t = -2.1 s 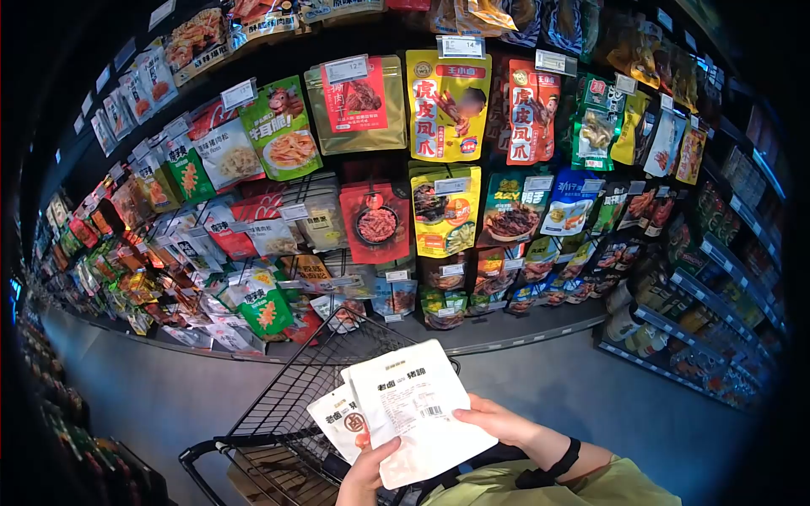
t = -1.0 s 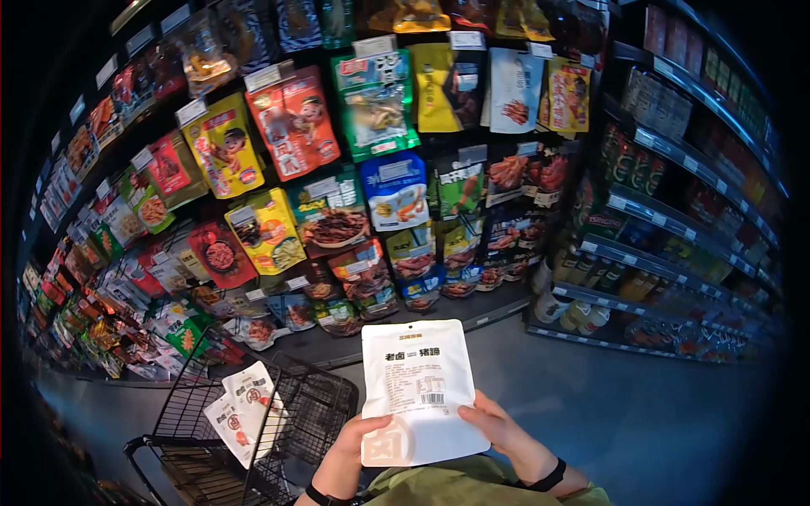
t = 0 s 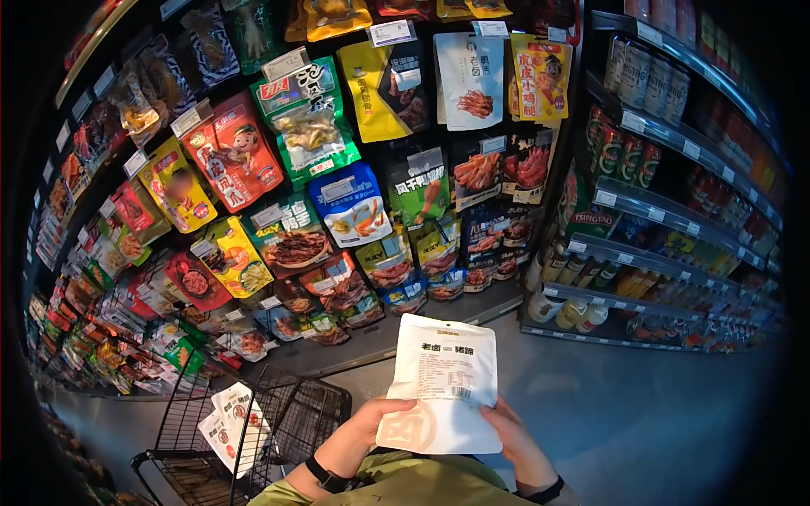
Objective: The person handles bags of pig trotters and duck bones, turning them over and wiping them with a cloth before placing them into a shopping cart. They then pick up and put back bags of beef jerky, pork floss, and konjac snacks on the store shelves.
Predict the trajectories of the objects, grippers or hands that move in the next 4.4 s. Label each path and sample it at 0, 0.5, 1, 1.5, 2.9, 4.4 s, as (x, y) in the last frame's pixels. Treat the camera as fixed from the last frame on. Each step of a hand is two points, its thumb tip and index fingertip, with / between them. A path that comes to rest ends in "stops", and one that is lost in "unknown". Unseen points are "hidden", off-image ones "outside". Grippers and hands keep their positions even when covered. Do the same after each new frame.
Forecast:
white pig trotter bag: (442, 385) (470, 299) (454, 268) (441, 251) (428, 260) (446, 254)
left hand: (408, 403)/(426, 395) (440, 309)/(460, 312) (425, 279)/(442, 281) (418, 264)/(430, 264) (411, 278)/(415, 270) (425, 268)/(428, 263)
right hand: (481, 408)/(475, 390) (508, 320)/(500, 313) (488, 283)/(483, 279) (477, 257)/(468, 255) (458, 253)/(441, 255) (473, 250)/(458, 253)

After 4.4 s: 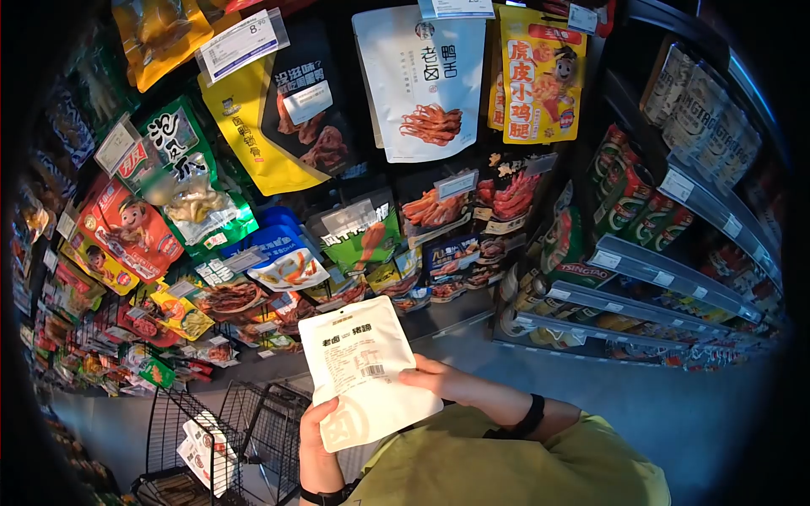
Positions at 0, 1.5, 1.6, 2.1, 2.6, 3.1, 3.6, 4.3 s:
white pig trotter bag: (367, 372) (355, 381) (353, 380) (356, 376) (358, 370) (344, 346) (352, 345) (375, 318)
left hand: (336, 401)/(347, 375) (324, 410)/(339, 389) (323, 408)/(338, 388) (326, 401)/(343, 379) (335, 391)/(347, 368) (338, 411)/(346, 378) (346, 408)/(348, 377) (371, 365)/(365, 346)
right hand: (398, 377)/(387, 359) (385, 385)/(376, 370) (384, 384)/(376, 370) (389, 379)/(382, 366) (392, 375)/(385, 363) (403, 380)/(393, 355) (404, 378)/(398, 341) (408, 376)/(411, 330)

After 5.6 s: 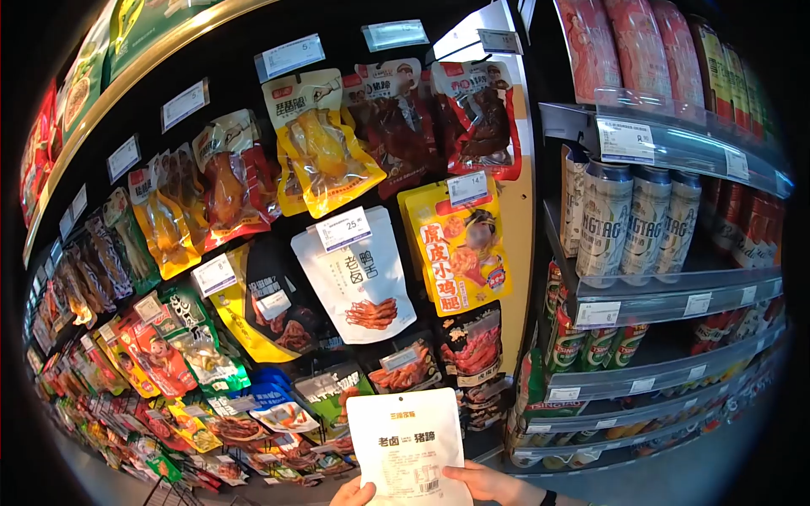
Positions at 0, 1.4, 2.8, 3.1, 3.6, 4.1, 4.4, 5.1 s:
white pig trotter bag: (409, 453) (424, 466) (422, 482) (420, 484) (419, 478) (420, 470) (416, 470) (379, 455)
left hand: (375, 481)/(383, 469) (392, 500)/(394, 489) outside/(396, 500) outside/(394, 502) outside/(391, 499) (388, 503)/(385, 492) (386, 501)/(379, 489) outside/(362, 469)
right hand: (443, 471)/(427, 466) (456, 482)/(442, 472) (456, 487)/(440, 483) (452, 489)/(436, 485) (454, 486)/(438, 481) (452, 483)/(438, 478) (449, 481)/(434, 477) (428, 503)/(406, 474)

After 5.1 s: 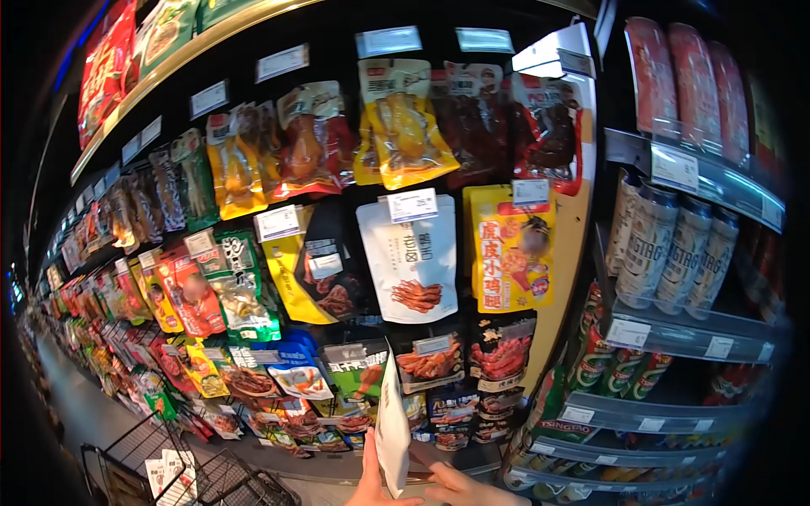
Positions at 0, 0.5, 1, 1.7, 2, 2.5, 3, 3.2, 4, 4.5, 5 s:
white pig trotter bag: (392, 428) (374, 434) (395, 436) (394, 459) (400, 464) (404, 473) (416, 475) (410, 467) (348, 471) (264, 492) outside
left hand: (421, 496)/(371, 439) (385, 481)/(378, 457) (382, 490)/(380, 470) (385, 491)/(383, 470) (385, 494)/(382, 472) (390, 500)/(389, 477) (387, 500)/(390, 485) (383, 493)/(393, 494) (339, 501)/(342, 493) outside outside
right hand: (426, 486)/(413, 452) (436, 456)/(445, 421) (433, 467)/(424, 464) (428, 489)/(420, 472) (424, 501)/(417, 482) (427, 500)/(420, 487) (422, 503)/(417, 479) (411, 505)/(404, 479) (357, 501)/(350, 483) outside outside

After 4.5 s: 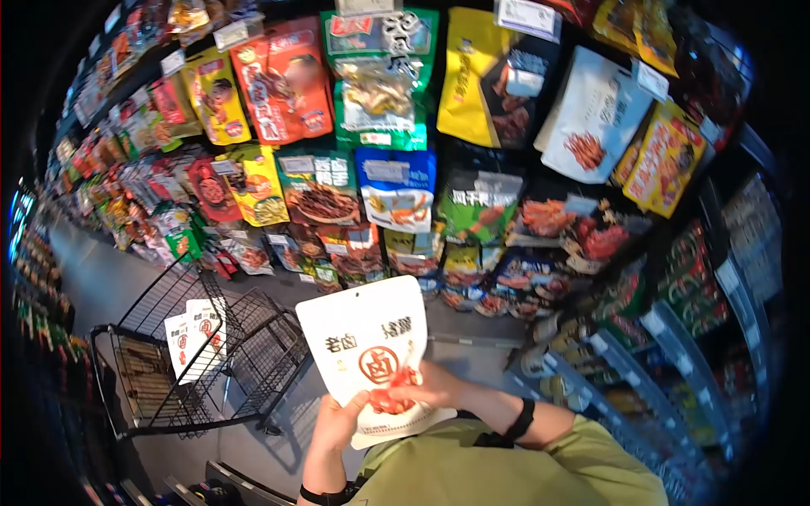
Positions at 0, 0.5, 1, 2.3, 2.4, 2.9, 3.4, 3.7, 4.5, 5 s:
white pig trotter bag: (376, 359) (340, 387) (321, 399) (362, 441) (356, 445) (321, 436) (276, 426) (248, 429) (218, 398) (210, 343)
left hand: (365, 393)/(367, 383) (297, 414)/(311, 405) (262, 424)/(276, 415) outside/(360, 499) outside/(355, 503) (292, 503)/(300, 492) (208, 467)/(219, 459) (175, 455)/(185, 449) (144, 405)/(150, 397) (149, 337)/(151, 329)
right hand: (391, 394)/(388, 381) (322, 411)/(323, 405) (286, 427)/(286, 421) outside/(378, 500) outside/(373, 504) outside/(315, 497) (221, 467)/(221, 461) (181, 449)/(186, 448) (148, 386)/(156, 392) (162, 315)/(175, 310)

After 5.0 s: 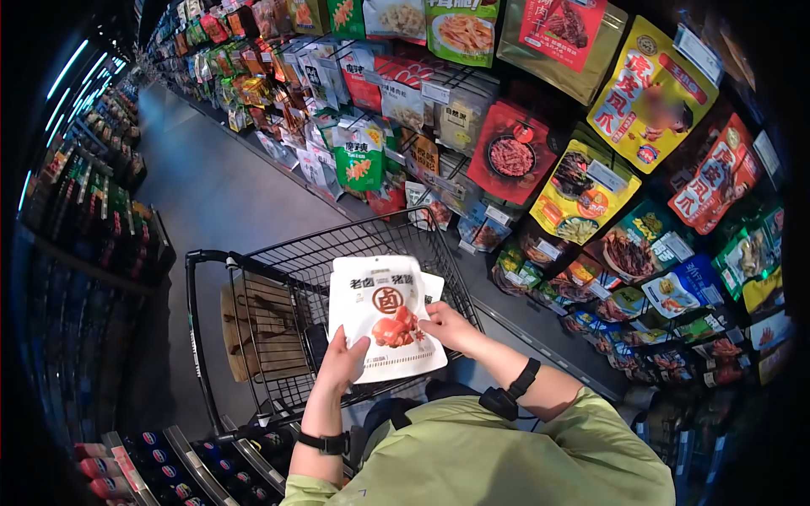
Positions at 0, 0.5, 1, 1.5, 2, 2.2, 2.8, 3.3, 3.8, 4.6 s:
white pig trotter bag: (383, 316) (325, 235) stops
black wire shopping cart: (323, 316) (333, 320) (329, 315) (301, 293) (274, 258) (267, 250) (276, 227) stops
red meat snack bag with bowl picture: (511, 154) (511, 154) (511, 154) (511, 154) (511, 154) (511, 154) (508, 153) (510, 153) (522, 171) (553, 174)
left hand: (366, 340)/(361, 322) (389, 385)/(392, 374) (349, 361)/(352, 351) (275, 363)/(269, 358) (235, 316)/(235, 319) (230, 309)/(228, 311) (304, 227)/(302, 216) (487, 181)/(495, 162) (494, 178)/(500, 151) (486, 180)/(485, 162)
right hand: (418, 323)/(427, 311) (475, 322)/(470, 314) (468, 322)/(463, 311) (415, 306)/(414, 297) (354, 266)/(361, 259) (359, 267)/(369, 259) (518, 143)/(530, 132) (523, 145)/(533, 130) (512, 204)/(515, 197) (508, 198)/(509, 195)

